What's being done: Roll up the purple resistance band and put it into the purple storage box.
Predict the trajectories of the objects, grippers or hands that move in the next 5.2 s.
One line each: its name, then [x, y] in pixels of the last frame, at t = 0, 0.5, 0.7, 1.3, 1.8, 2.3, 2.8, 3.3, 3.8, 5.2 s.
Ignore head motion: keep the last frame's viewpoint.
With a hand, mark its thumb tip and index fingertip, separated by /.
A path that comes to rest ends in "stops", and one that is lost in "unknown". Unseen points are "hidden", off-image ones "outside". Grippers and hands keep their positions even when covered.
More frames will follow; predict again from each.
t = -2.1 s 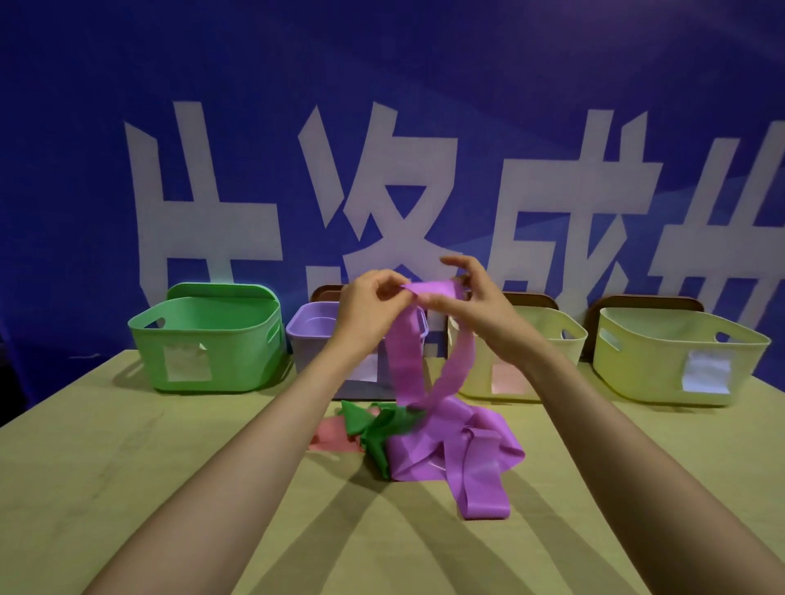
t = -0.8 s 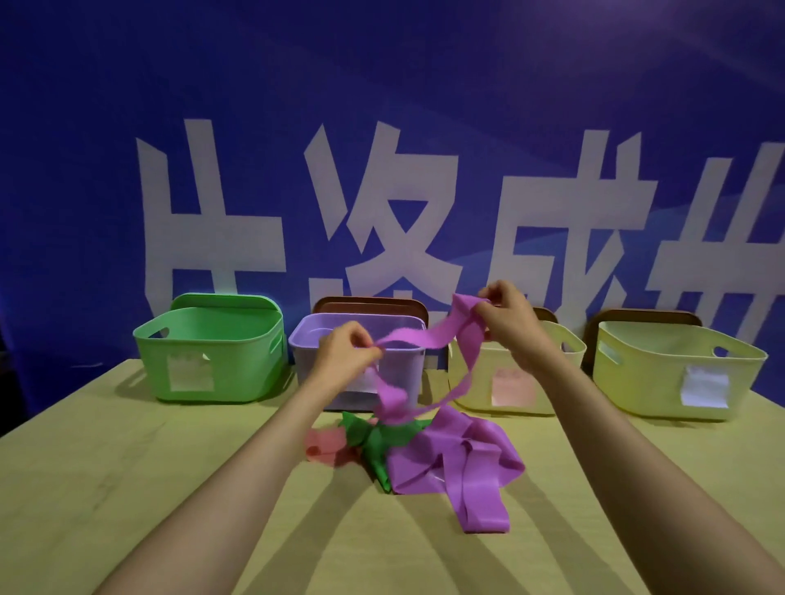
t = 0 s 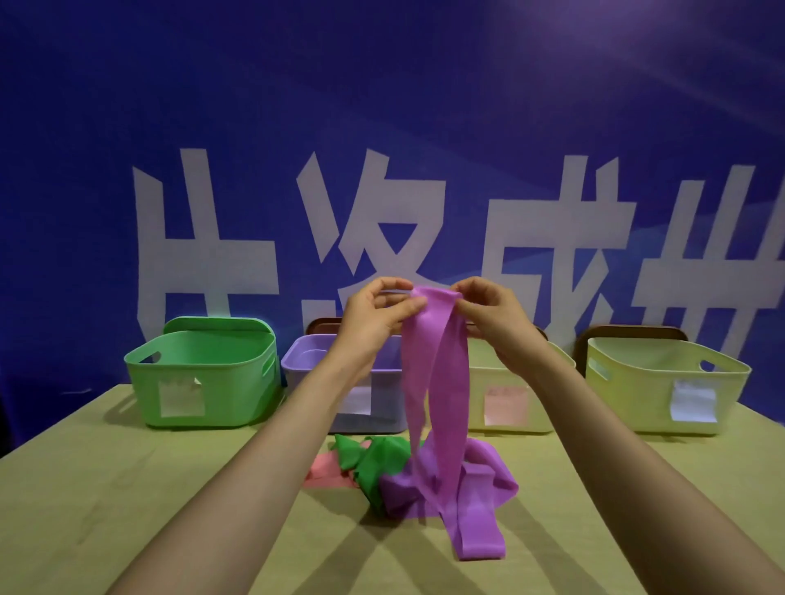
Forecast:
purple resistance band: [442, 380] [420, 378] [420, 380] [438, 376] [452, 449] outside [409, 578] [409, 570] [407, 568] [415, 564]
left hand: [424, 297]/[415, 282] [428, 289]/[416, 262] [428, 287]/[407, 258] [443, 429]/[447, 427] [445, 440]/[457, 419] [416, 476]/[393, 451] [402, 457]/[402, 455] [403, 457]/[401, 457] [405, 459]/[406, 455] [406, 459]/[412, 463]
right hand: [445, 300]/[441, 296] [454, 277]/[432, 287] [447, 276]/[439, 276] [462, 264]/[451, 264] [455, 289]/[447, 291] [418, 452]/[414, 458] [408, 452]/[400, 444] [411, 450]/[404, 440] [413, 455]/[404, 446] [415, 456]/[410, 453]

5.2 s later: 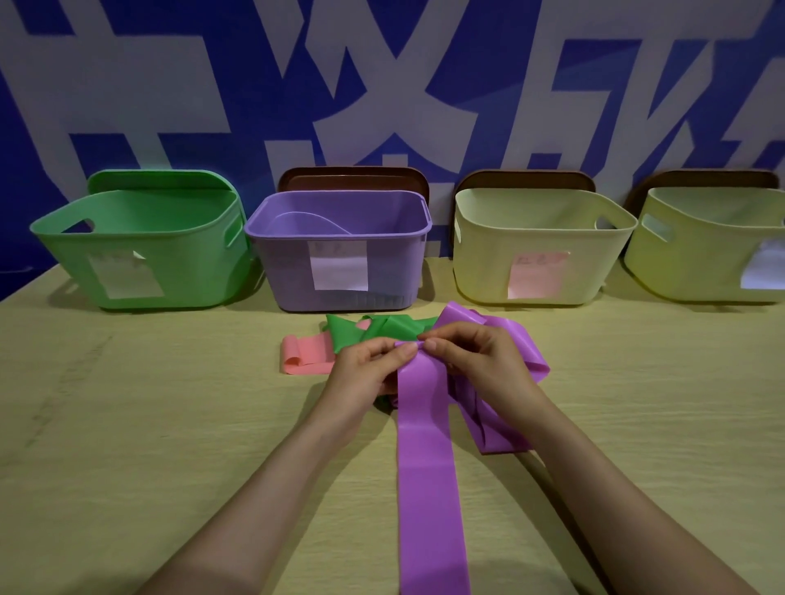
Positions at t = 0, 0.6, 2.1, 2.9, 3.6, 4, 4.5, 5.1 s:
left hand: [415, 346]/[422, 350] [415, 353]/[418, 350] [418, 358]/[418, 353] [430, 377]/[429, 364] [419, 346]/[432, 353] [424, 358]/[432, 356] [423, 363]/[425, 352] [427, 372]/[427, 359]
right hand: [427, 343]/[420, 340] [427, 355]/[421, 344] [422, 365]/[421, 349] [430, 349]/[422, 344] [428, 359]/[424, 342] [429, 357]/[424, 348] [428, 368]/[422, 349] [428, 356]/[427, 348]

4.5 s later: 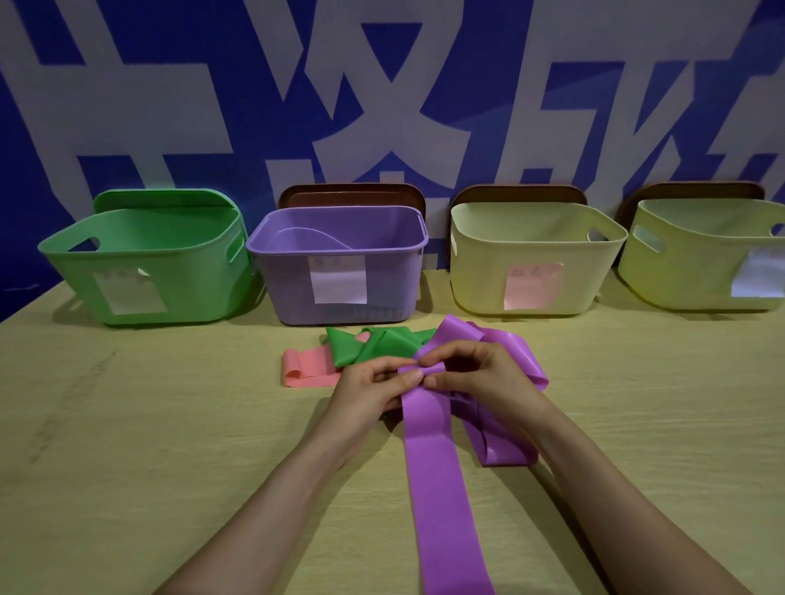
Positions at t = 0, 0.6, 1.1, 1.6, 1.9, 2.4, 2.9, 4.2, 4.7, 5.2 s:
purple resistance band: [437, 472] [434, 468] [432, 463] [436, 449] [434, 447] [430, 446] [431, 428] [428, 414] [429, 411] [432, 405]
left hand: [421, 374]/[423, 363] [425, 383]/[425, 370] [418, 370]/[420, 364] [428, 381]/[429, 375] [423, 361]/[430, 361] [421, 370]/[425, 369] [429, 378]/[429, 380] [423, 367]/[422, 355] [428, 375]/[424, 364] [421, 379]/[419, 362]
right hand: [425, 379]/[420, 361] [426, 367]/[425, 359] [425, 372]/[421, 351] [431, 357]/[427, 353] [429, 374]/[425, 355] [425, 362]/[420, 372] [440, 342]/[433, 352] [429, 360]/[420, 353] [429, 376]/[428, 350] [428, 367]/[419, 360]

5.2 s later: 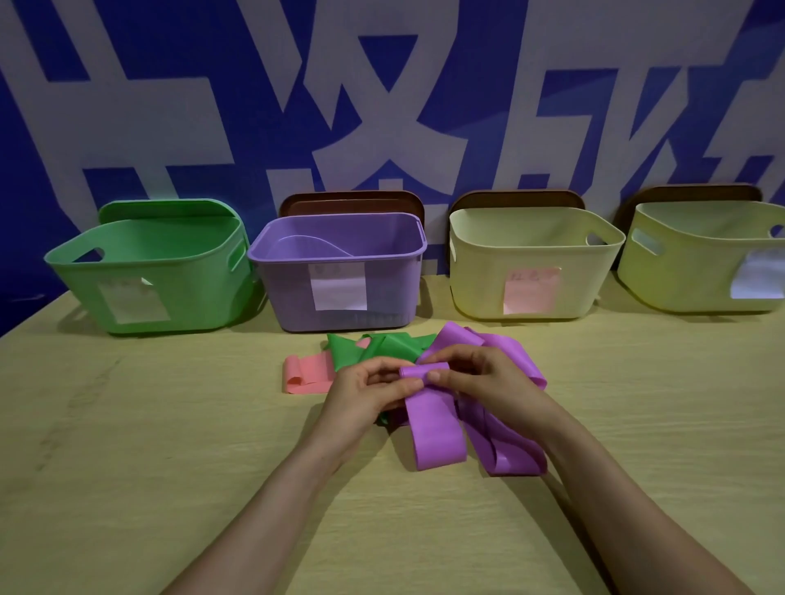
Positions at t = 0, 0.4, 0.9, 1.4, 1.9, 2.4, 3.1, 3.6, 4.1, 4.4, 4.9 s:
purple resistance band: [432, 411] [430, 392] [428, 390] [425, 389] [421, 375] [419, 371] [425, 360] [413, 336] [343, 135] [324, 184] [324, 280]
left hand: [421, 385]/[418, 368] [425, 378]/[429, 372] [427, 381]/[431, 365] [422, 381]/[427, 362] [420, 388]/[421, 369] [413, 371]/[422, 361] [419, 372]/[422, 347] [413, 358]/[407, 331] [343, 167]/[339, 143] [315, 189]/[328, 186] [297, 256]/[306, 265]
right hand: [428, 373]/[419, 366] [437, 359]/[426, 348] [431, 382]/[427, 354] [426, 366]/[422, 364] [424, 380]/[422, 354] [421, 379]/[426, 346] [428, 379]/[429, 342] [422, 352]/[423, 321] [353, 148]/[348, 125] [330, 189]/[332, 177] [324, 283]/[324, 287]

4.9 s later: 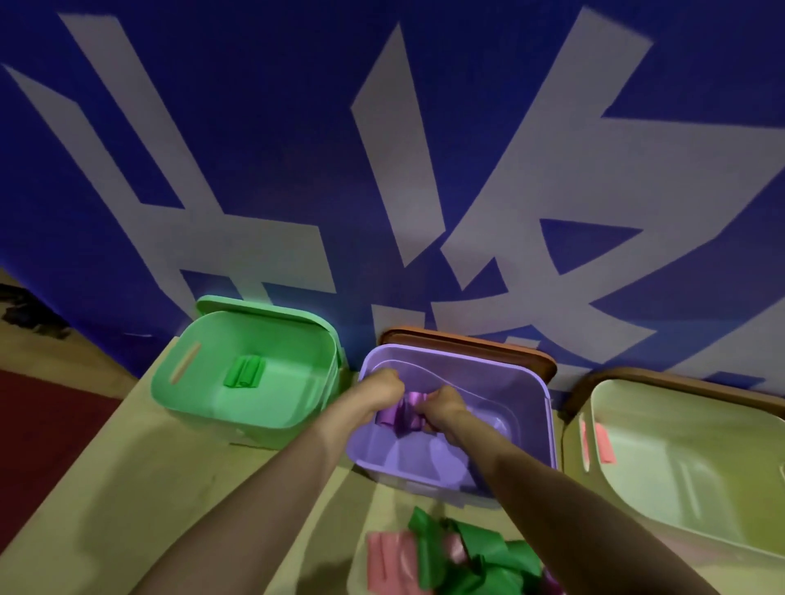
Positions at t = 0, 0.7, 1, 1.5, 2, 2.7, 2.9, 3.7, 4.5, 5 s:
purple resistance band: [551, 583] [551, 583] [551, 583] [551, 583] [530, 593] outside outside [500, 549] outside outside
left hand: [389, 386]/[396, 386] [393, 399]/[407, 402] [396, 385]/[408, 381] [548, 535]/[553, 518] outside outside outside [468, 567]/[476, 575] outside outside
right hand: [413, 405]/[412, 410] [413, 409]/[418, 407] [432, 387]/[436, 389] [585, 527]/[586, 519] outside outside outside outside outside outside

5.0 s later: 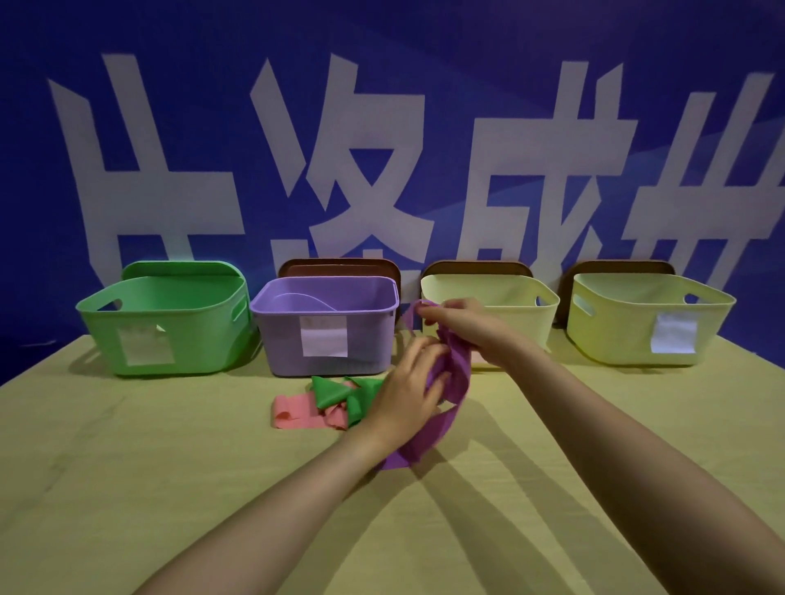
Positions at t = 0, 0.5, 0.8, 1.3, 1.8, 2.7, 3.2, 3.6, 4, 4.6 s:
purple resistance band: [451, 390] [434, 373] [424, 353] [383, 351] [374, 354] [421, 323] [419, 416] [407, 527] [397, 522] [397, 511]
purple resistance band: [444, 378] [483, 437] stops
left hand: [445, 370]/[448, 348] [418, 358]/[431, 332] [391, 278]/[396, 271] [403, 275]/[401, 259] [395, 265]/[391, 249] [431, 365]/[431, 343] [408, 387]/[421, 376] [377, 434]/[363, 427] [396, 404]/[396, 398] [384, 394]/[388, 388]
right hand: [414, 305]/[424, 324] [418, 303]/[418, 292] [414, 288]/[407, 291] [412, 274]/[410, 260] [405, 259]/[398, 256] [438, 210]/[429, 213] [432, 239]/[424, 243] [398, 399]/[400, 406] [396, 379]/[387, 380] [392, 397]/[389, 390]

